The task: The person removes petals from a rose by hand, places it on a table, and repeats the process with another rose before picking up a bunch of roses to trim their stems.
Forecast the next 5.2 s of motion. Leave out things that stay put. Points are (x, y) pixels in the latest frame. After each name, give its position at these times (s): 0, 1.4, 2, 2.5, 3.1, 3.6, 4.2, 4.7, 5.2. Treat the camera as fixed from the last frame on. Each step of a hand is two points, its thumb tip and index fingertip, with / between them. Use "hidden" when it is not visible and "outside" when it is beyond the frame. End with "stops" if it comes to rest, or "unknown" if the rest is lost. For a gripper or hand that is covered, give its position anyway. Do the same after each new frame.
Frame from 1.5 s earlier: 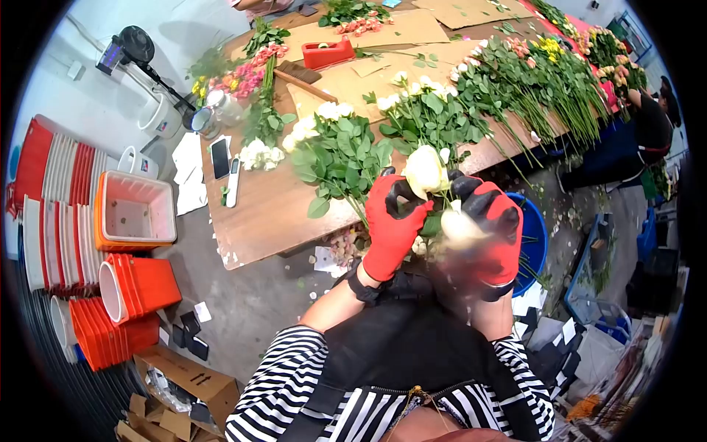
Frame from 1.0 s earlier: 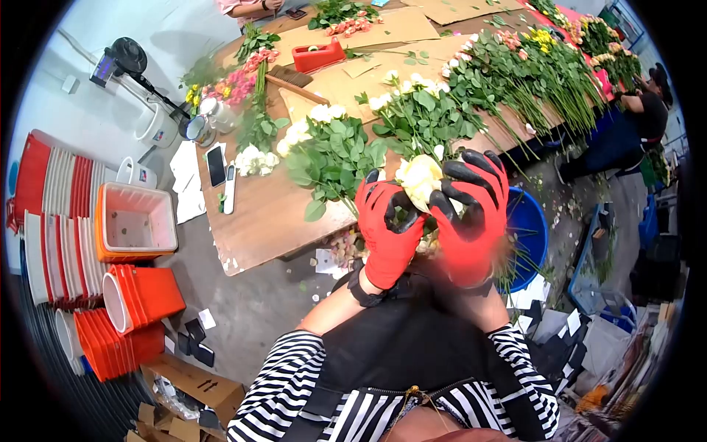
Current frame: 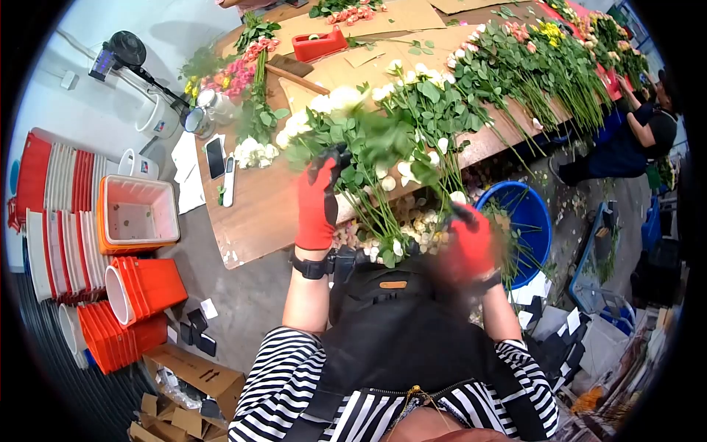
white rose: hidden (285, 125) (357, 162) (300, 143) (403, 189) (397, 178) (385, 172) (397, 184) (384, 179)
left hand: (330, 165)/(337, 153) (316, 159)/(315, 141) (369, 197)/(370, 184) (327, 183)/(330, 167) (410, 228)/(400, 202) (384, 215)/(392, 200) (383, 217)/(392, 194) (389, 216)/(381, 186) (383, 215)/(378, 189)
right hand: (453, 222)/(454, 202) (427, 244)/(429, 229) (398, 203)/(412, 180) (436, 249)/(442, 226) (425, 207)/(435, 176) (453, 193)/(462, 162) (445, 208)/(445, 185) (417, 212)/(440, 171) (439, 207)/(456, 165)

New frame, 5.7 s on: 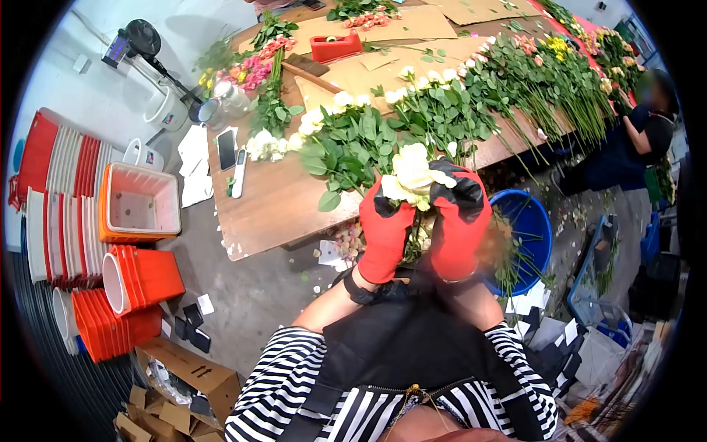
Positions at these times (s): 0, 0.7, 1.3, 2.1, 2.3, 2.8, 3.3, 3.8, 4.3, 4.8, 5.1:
white rose: (411, 171) (412, 172) (407, 169) (371, 153) (284, 116) hidden hidden hidden hidden hidden hidden
white rose: hidden hidden hidden hidden hidden hidden hidden (330, 103) (366, 130) (320, 138) (308, 124)
left hand: (410, 199)/(401, 183) (411, 202)/(411, 181) (407, 194)/(395, 174) (382, 185)/(362, 159) (312, 150)/(303, 129) (336, 179)/(340, 167) (337, 191)/(340, 179) (331, 146)/(333, 126) (364, 163)/(371, 147) (329, 167)/(334, 153) (315, 153)/(319, 139)
right hand: (432, 196)/(449, 173) (443, 190)/(452, 164) (468, 192)/(477, 162) (447, 192)/(457, 166) (408, 245)/(413, 199) (450, 162)/(462, 148) (408, 186)/(415, 176) (439, 236)/(440, 223) (423, 245)/(419, 218) (431, 196)/(438, 183) (440, 226)/(453, 198)

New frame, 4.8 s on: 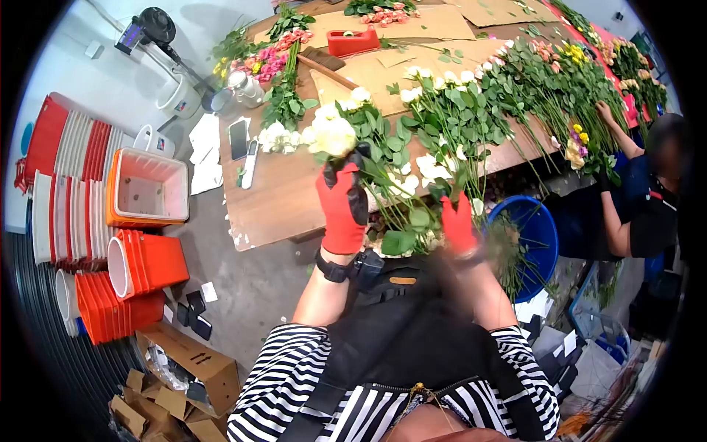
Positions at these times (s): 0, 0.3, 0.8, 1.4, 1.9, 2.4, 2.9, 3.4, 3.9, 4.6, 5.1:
white rose: (334, 136) (322, 121) (305, 125) (424, 168) (439, 167) (433, 166) (426, 163) (431, 169) (423, 162) (424, 164) (434, 169)
left hand: (341, 166)/(347, 151) (328, 150)/(332, 136) (325, 156)/(325, 139) (421, 205)/(415, 182) (418, 201)/(420, 180) (415, 202)/(412, 174) (414, 196)/(407, 168) (433, 201)/(411, 177) (419, 193)/(408, 168) (427, 202)/(409, 177) (433, 207)/(421, 180)
right hand: (442, 199)/(450, 186) (449, 229)/(463, 202) (454, 228)/(467, 214) (443, 189)/(453, 163) (470, 188)/(476, 166) (454, 188)/(465, 158) (491, 174)/(500, 150) (438, 194)/(457, 169) (475, 194)/(496, 173) (437, 203)/(452, 175) (455, 199)/(456, 175)

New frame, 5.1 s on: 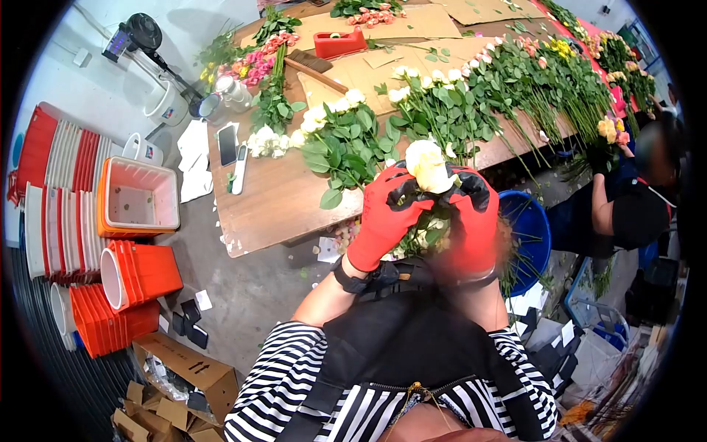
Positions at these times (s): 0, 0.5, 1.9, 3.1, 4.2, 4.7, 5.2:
white rose: (428, 166) (408, 155) (423, 174) (423, 171) hidden hidden hidden
left hand: (428, 204)/(415, 177) (409, 191)/(400, 168) (415, 191)/(404, 182) (422, 194)/(416, 178) (335, 179)/(345, 169) (327, 192)/(331, 180) (370, 187)/(372, 183)
right hand: (449, 194)/(449, 171) (465, 194)/(474, 168) (435, 194)/(450, 174) (447, 201)/(455, 178) (462, 170)/(472, 153) (410, 204)/(413, 192) (409, 209)/(414, 193)

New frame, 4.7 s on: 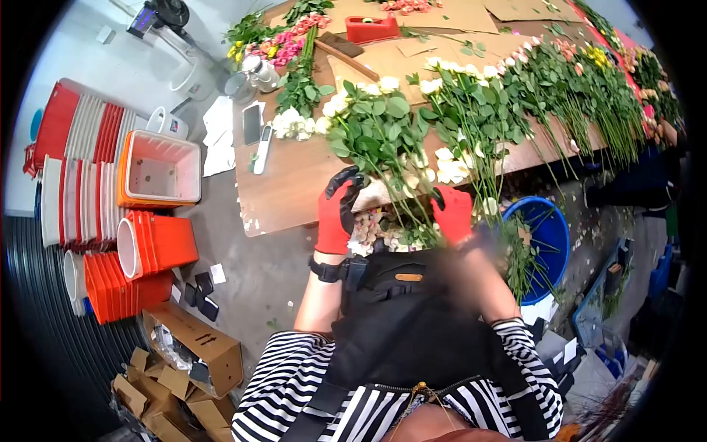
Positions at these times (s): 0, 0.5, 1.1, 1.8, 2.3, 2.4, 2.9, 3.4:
white rose: hidden hidden (449, 42) (423, 144) (377, 131) (333, 118) (436, 151) (450, 176)
left hand: (348, 184)/(353, 171) (394, 181)/(396, 176) (417, 203)/(411, 176) (425, 191)/(420, 157) (398, 171)/(391, 154) (367, 158)/(362, 145) (428, 190)/(430, 170) (436, 212)/(426, 181)
right hand: (433, 203)/(437, 190) (431, 207)/(438, 192) (438, 175)/(447, 154) (430, 242)/(441, 196) (457, 221)/(471, 198) (464, 231)/(476, 208) (495, 216)/(511, 192) (473, 209)/(495, 185)

